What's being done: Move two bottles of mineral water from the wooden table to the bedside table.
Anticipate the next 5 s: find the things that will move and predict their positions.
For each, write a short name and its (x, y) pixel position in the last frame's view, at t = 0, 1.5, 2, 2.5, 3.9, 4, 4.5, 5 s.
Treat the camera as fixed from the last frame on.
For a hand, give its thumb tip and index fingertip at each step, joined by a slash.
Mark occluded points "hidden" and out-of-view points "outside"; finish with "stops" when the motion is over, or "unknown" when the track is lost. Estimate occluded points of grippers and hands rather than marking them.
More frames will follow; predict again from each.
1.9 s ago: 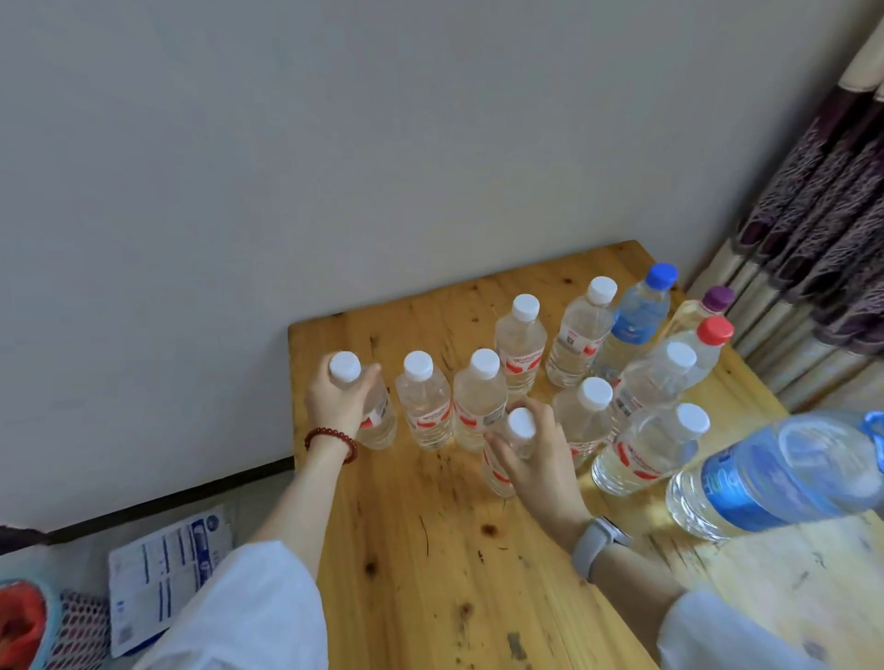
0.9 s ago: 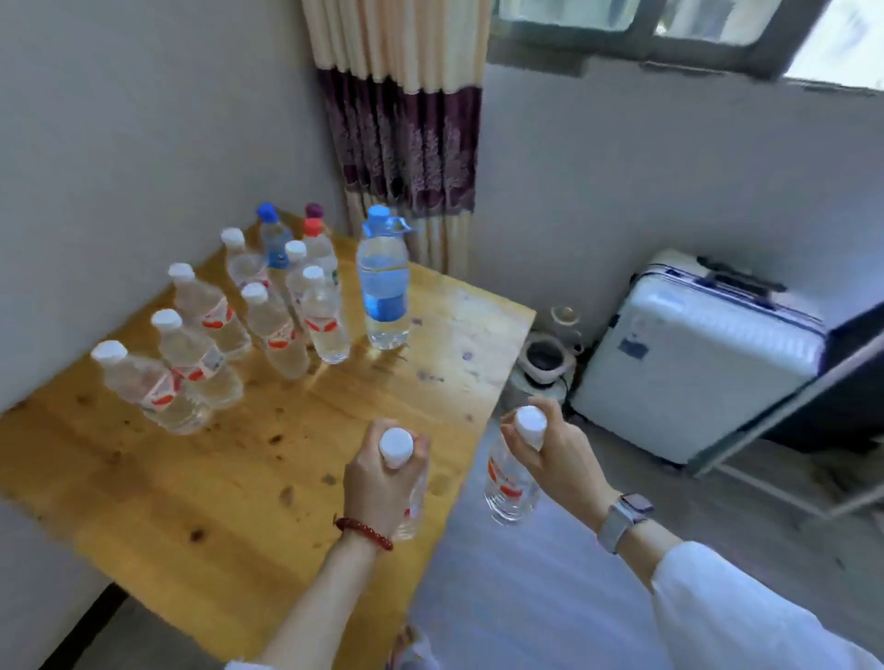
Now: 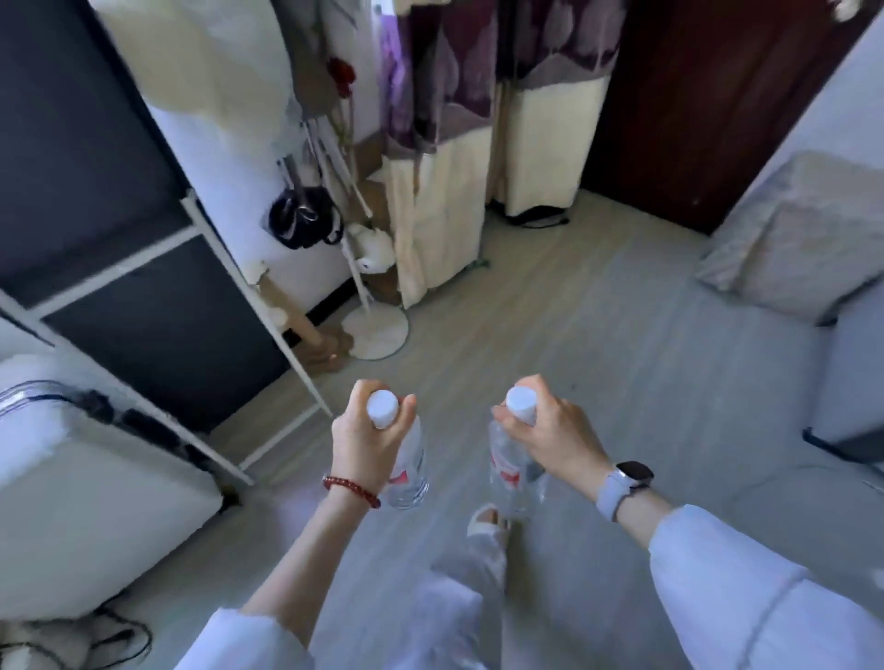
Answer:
white-capped water bottle with red label: (396, 453) (855, 79) (869, 110) (865, 120) (860, 125) (860, 125) (860, 125) hidden
white-capped water bottle with red label: (517, 453) outside outside outside outside outside hidden hidden
left hand: (404, 404)/(381, 410) (865, 78)/(855, 72) (876, 110)/(870, 103) (872, 121)/(870, 110) (870, 115)/(854, 104) (867, 108)/(852, 101) (762, 54)/(749, 51) (662, 196)/(643, 204)
right hand: (486, 410)/(509, 391) outside outside outside (883, 121)/outside outside (789, 58)/(781, 61) (645, 144)/(633, 157)

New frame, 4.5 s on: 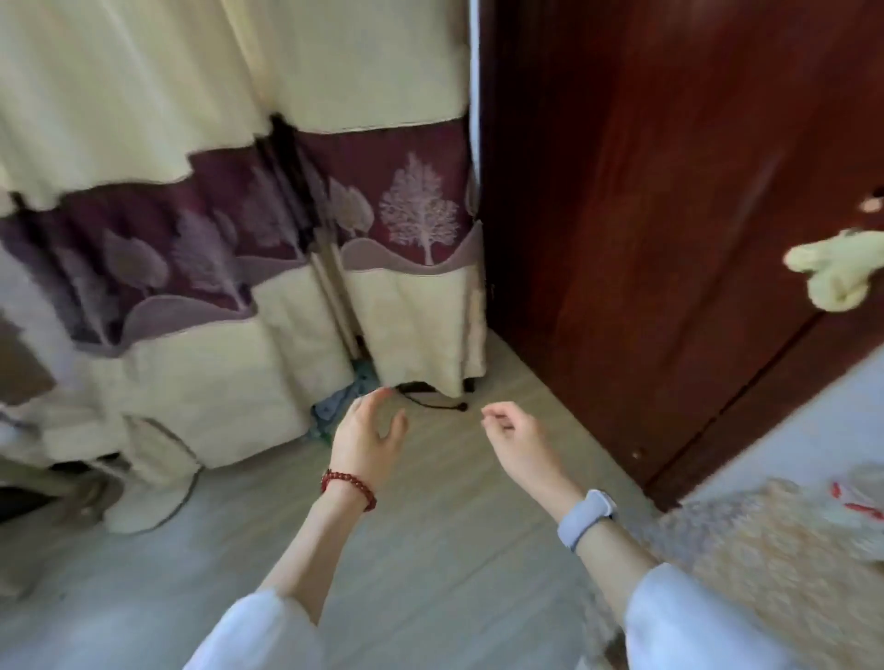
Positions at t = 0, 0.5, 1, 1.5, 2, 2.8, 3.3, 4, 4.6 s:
left hand: (417, 411)/(409, 388) outside unknown
right hand: (501, 421)/(491, 417) outside outside unknown

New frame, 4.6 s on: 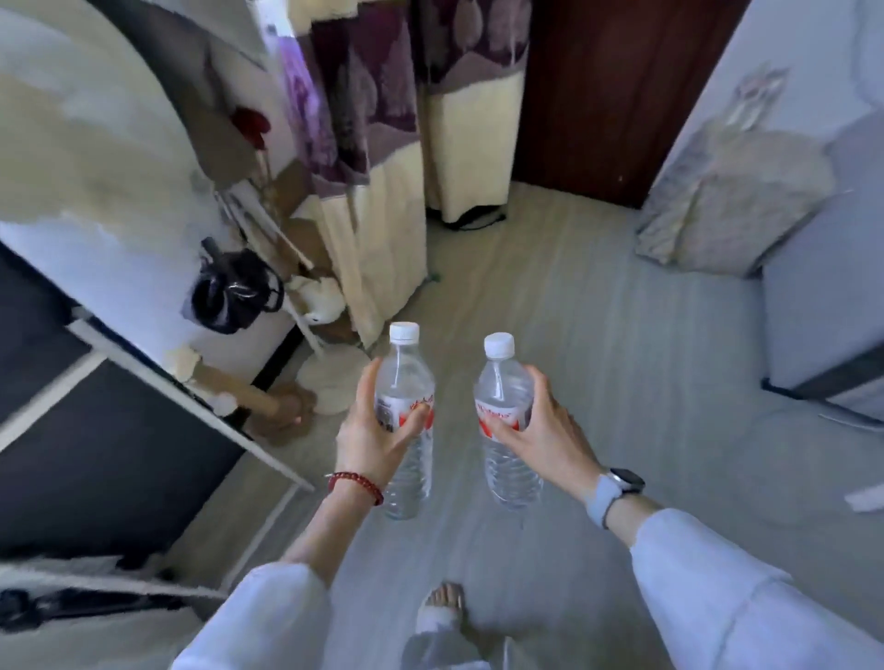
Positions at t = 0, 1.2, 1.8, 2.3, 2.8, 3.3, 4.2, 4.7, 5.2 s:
white-capped water bottle with red label: (405, 421) (751, 56) (820, 67) (821, 93) (817, 91) (812, 80) (818, 67) (819, 67) (838, 42)
white-capped water bottle with red label: (507, 420) (799, 79) (859, 82) (841, 104) (839, 104) (825, 94) (822, 89) (826, 84) (855, 42)
left hand: (426, 403)/(380, 357) (758, 63)/(745, 45) (821, 86)/(808, 72) (814, 110)/(807, 96) (808, 111)/(795, 102) (800, 100)/(788, 91) (793, 98)/(807, 74) (794, 101)/(806, 75) (770, 63)/(758, 59)
right hand: (482, 412)/(517, 366) (787, 74)/(814, 68) (844, 84)/(865, 87) (824, 110)/(846, 109) (821, 113)/(837, 115) (813, 105)/(824, 108) (806, 101)/(816, 102) (807, 95)/(816, 99) (798, 58)/(788, 65)

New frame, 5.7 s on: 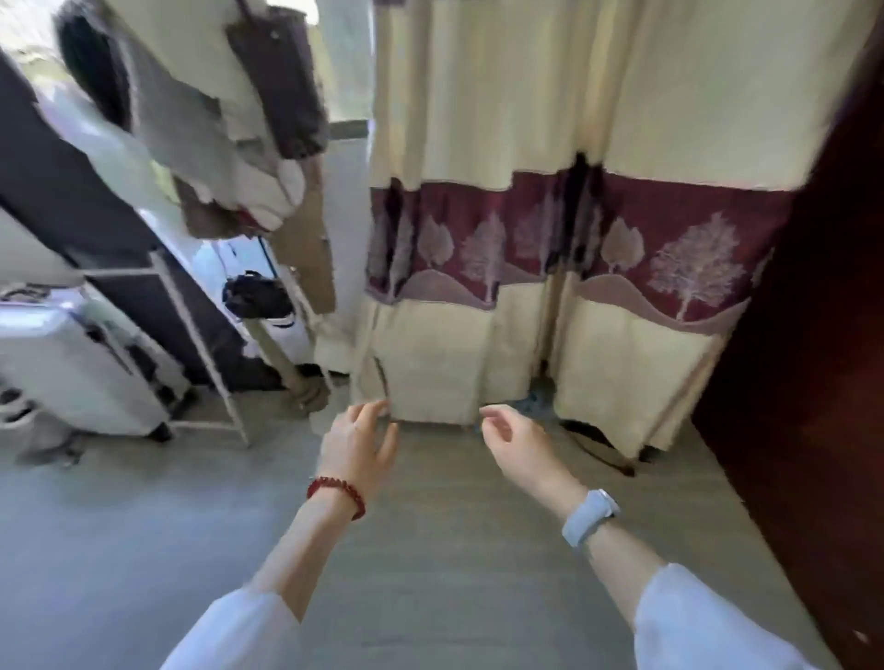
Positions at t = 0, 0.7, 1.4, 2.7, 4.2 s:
left hand: (401, 426)/(391, 405) outside outside outside outside
right hand: (492, 424)/(486, 416) outside outside outside outside

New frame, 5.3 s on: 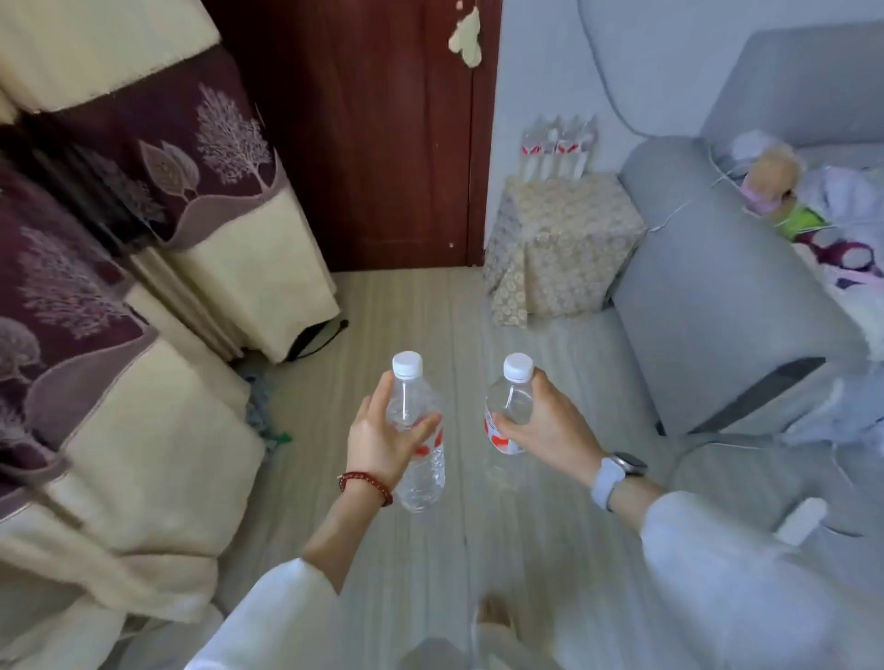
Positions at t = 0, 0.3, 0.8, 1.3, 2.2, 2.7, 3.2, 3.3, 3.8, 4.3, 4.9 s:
white-capped water bottle with red label: (414, 431) (449, 246) (507, 121) (545, 129) (537, 138) (536, 140) (539, 134) (539, 134) hidden hidden hidden
white-capped water bottle with red label: (508, 421) (518, 253) (547, 132) (572, 133) (555, 137) (554, 140) (557, 127) (557, 127) hidden hidden hidden
left hand: (436, 417)/(406, 375) (463, 253)/(443, 224) (518, 138)/(505, 118) (551, 147)/(538, 136) (539, 153)/(527, 140) (540, 153)/(528, 140) (528, 130)/(516, 129) (520, 116)/(510, 116) (445, 148)/(423, 149) outside unknown
right hand: (489, 411)/(515, 373) (505, 253)/(526, 237) (543, 138)/(559, 132) (562, 142)/(574, 136) (549, 145)/(555, 137) (549, 145)/(557, 139) (556, 132)/(554, 138) (549, 114)/(544, 120) (468, 116)/(457, 125) (458, 659)/outside unknown

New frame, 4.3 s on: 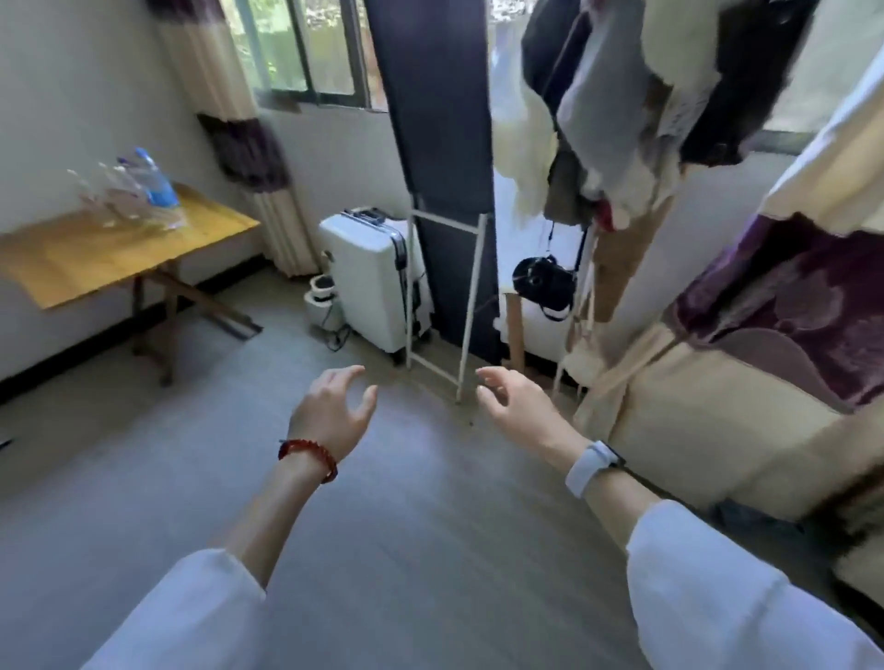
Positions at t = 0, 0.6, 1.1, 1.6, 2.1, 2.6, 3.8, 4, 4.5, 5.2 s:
white-capped water bottle with red label: hidden (80, 204) (80, 204) (80, 204) (80, 204) (78, 202) (220, 214) (266, 234) (407, 321) outside
white-capped water bottle with red label: hidden (127, 201) (127, 201) (127, 201) (127, 201) (127, 201) (241, 243) (268, 268) (377, 382) outside
left hand: (368, 385)/(358, 367) (196, 244)/(193, 242) (113, 216)/(113, 216) (80, 191)/(78, 191) (66, 185)/(45, 182) (83, 195)/(65, 191) (210, 205)/(228, 193) (256, 226)/(277, 207) (387, 302)/(438, 298) outside
right hand: (474, 389)/(472, 372) (254, 236)/(255, 237) (159, 207)/(159, 210) (113, 182)/(113, 180) (98, 185)/(118, 176) (107, 194)/(125, 185) (225, 224)/(246, 218) (255, 241)/(274, 244) (377, 346)/(394, 364) outside

